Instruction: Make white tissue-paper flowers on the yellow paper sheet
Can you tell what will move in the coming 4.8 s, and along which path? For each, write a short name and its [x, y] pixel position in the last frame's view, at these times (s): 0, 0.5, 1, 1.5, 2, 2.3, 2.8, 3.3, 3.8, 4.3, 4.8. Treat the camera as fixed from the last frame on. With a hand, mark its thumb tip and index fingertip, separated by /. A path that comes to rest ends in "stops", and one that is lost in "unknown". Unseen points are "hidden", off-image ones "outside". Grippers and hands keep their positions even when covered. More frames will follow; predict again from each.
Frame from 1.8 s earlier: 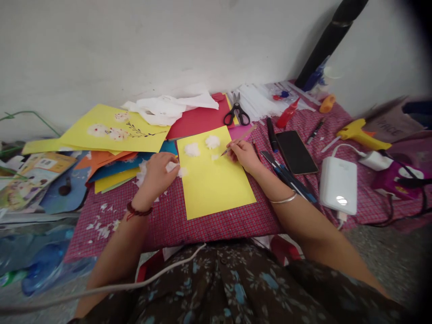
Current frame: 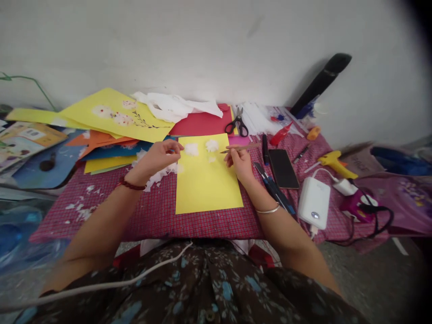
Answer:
thin wooden stick tool: [239, 149] [227, 158] [219, 163] [218, 165] [217, 166] [216, 166] [218, 164] [219, 163] [226, 161] [228, 161] [240, 156]
small white tissue piece: hidden hidden [192, 169] [198, 172] [202, 172] [201, 171] [206, 168] [208, 168] [214, 161] [217, 162] [209, 151]
left hand: [180, 157]/[178, 157] [180, 168]/[188, 165] [195, 165]/[198, 156] [201, 170]/[199, 167] [206, 166]/[204, 171] [204, 166]/[203, 170] [201, 167]/[203, 169] [208, 171]/[206, 164] [211, 164]/[211, 159] [212, 165]/[214, 163] [207, 151]/[203, 152]
right hand: [230, 148]/[227, 149] [216, 159]/[213, 161] [209, 165]/[211, 166] [208, 169]/[213, 168] [207, 172]/[211, 169] [206, 170]/[211, 168] [209, 169]/[214, 167] [210, 169]/[215, 167] [216, 164]/[220, 161] [218, 162]/[221, 160] [230, 155]/[231, 151]

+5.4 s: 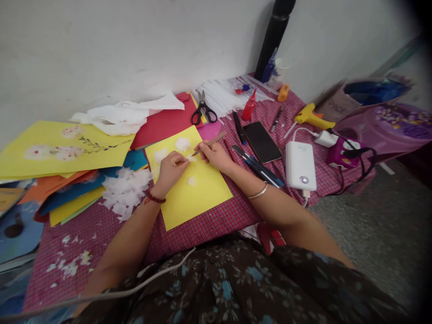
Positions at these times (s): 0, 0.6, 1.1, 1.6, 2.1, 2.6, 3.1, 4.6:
thin wooden stick tool: [209, 144] [205, 146] [202, 149] [202, 148] [202, 147] [212, 140] [211, 141] [206, 149]
left hand: [188, 162]/[186, 165] [188, 161]/[188, 165] [185, 160]/[185, 163] [185, 161]/[185, 164] [186, 160]/[186, 164] [181, 164]/[181, 164] [189, 182]/[188, 181] [189, 183]/[192, 182]
right hand: [197, 142]/[196, 152] [195, 148]/[195, 156] [195, 146]/[194, 154] [198, 144]/[197, 153] [193, 148]/[194, 154] [204, 136]/[201, 146] [202, 137]/[200, 147] [195, 146]/[195, 155]

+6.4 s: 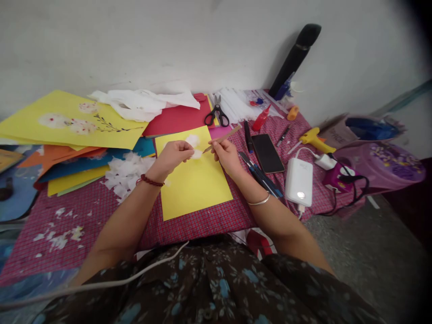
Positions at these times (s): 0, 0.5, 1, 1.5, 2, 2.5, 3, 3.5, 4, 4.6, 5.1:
thin wooden stick tool: [222, 140] [222, 140] [215, 146] [213, 147] [218, 145] [215, 146] [214, 146] [221, 142] [218, 144] [217, 145] [214, 146]
small white tissue piece: [167, 184] [167, 184] [167, 184] [167, 184] [167, 184] [167, 184] [167, 184] [167, 184] [165, 183] [173, 161] [191, 159]
left hand: [195, 153]/[193, 154] [198, 159]/[195, 162] [196, 159]/[195, 160] [196, 155]/[194, 158] [195, 161]/[200, 157] [195, 157]/[195, 159] [192, 154]/[196, 154] [162, 174]/[167, 172] [165, 183]/[165, 178] [174, 164]/[170, 163] [187, 159]/[189, 159]
right hand: [212, 141]/[210, 143] [212, 142]/[211, 144] [207, 149]/[205, 152] [205, 150]/[203, 153] [211, 146]/[209, 148] [208, 149]/[206, 151] [206, 149]/[205, 150] [212, 144]/[210, 146] [211, 145]/[209, 148] [209, 146]/[207, 148] [204, 149]/[202, 150]

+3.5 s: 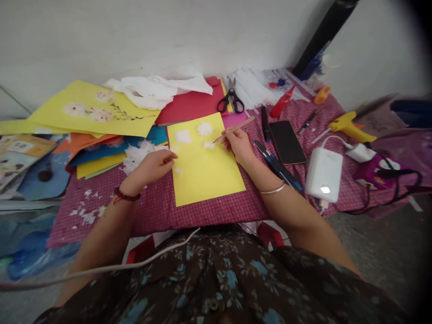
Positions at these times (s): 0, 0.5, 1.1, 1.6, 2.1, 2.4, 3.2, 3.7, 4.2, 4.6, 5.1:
thin wooden stick tool: [234, 130] [230, 132] [229, 133] [225, 134] [226, 134] [226, 134] [223, 137] [220, 141] [218, 143] [227, 135] [229, 132]
small white tissue piece: [178, 170] [176, 172] [184, 149] [201, 147] [206, 146] [200, 147] [206, 146] stops
left hand: [173, 163]/[177, 160] [176, 171]/[176, 166] [185, 152]/[181, 151] [197, 148]/[199, 148] [202, 148]/[204, 145] [195, 148]/[195, 148] [203, 146]/[202, 144] [205, 145]/[204, 143] [200, 143]/[202, 143] [198, 147]/[203, 146] [133, 109]/[140, 115]
right hand: [223, 132]/[222, 134] [222, 133]/[220, 136] [220, 134]/[219, 137] [215, 137]/[213, 139] [215, 135]/[215, 137] [216, 133]/[217, 137] [213, 139]/[212, 142] [210, 146]/[205, 149] [208, 147]/[205, 149] [217, 136]/[216, 138] [222, 132]/[222, 136]

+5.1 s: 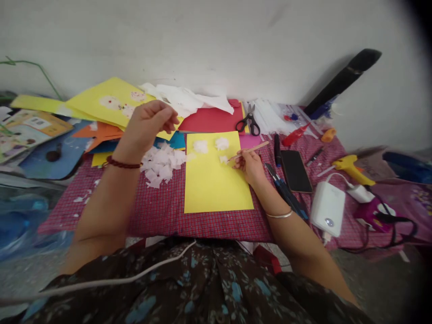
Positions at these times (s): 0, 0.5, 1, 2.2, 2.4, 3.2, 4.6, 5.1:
thin wooden stick tool: [248, 151] [248, 152] [244, 154] [241, 156] [237, 158] [248, 154] [250, 153] [238, 158]
small white tissue piece: [190, 157] [190, 157] [207, 165] [223, 158] [223, 159] [225, 160] hidden hidden
left hand: [175, 116]/[178, 122] [184, 158]/[185, 159] [208, 163]/[206, 160] [220, 160]/[219, 156] [218, 157]/[219, 156] [197, 168]/[198, 167] [220, 158]/[221, 162] [220, 153]/[220, 156]
right hand: [241, 150]/[240, 153] [240, 150]/[238, 155] [235, 153]/[234, 157] [232, 155]/[229, 157] [228, 158]/[225, 161] [237, 152]/[233, 155] [240, 151]/[236, 154] [230, 159]/[226, 160]

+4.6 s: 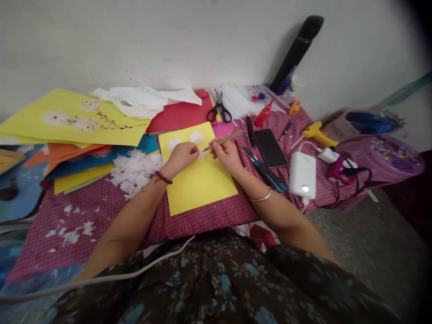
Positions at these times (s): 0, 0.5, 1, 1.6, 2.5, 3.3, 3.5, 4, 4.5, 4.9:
thin wooden stick tool: [222, 141] [213, 149] [217, 146] [221, 143] [221, 143] [210, 150] [211, 153] [218, 144] [218, 144] [221, 142]
small white tissue piece: hidden hidden hidden [158, 162] [197, 158] [198, 154] stops
small white tissue piece: hidden hidden hidden hidden hidden hidden hidden [159, 165] [155, 157] [183, 160]
left hand: [196, 153]/[198, 156] [195, 147]/[196, 151] [165, 143]/[166, 144] [158, 168]/[156, 172] [195, 158]/[196, 158] [192, 148]/[192, 147] [171, 138]/[172, 138] [153, 168]/[161, 164] [152, 159]/[153, 159] [185, 158]/[181, 155]
right hand: [212, 142]/[210, 145] [205, 152]/[202, 154] [209, 148]/[206, 151] [211, 143]/[210, 147] [212, 142]/[210, 145] [202, 153]/[201, 155] [202, 154]/[201, 156] [208, 145]/[208, 149] [208, 143]/[208, 148] [210, 142]/[210, 146]

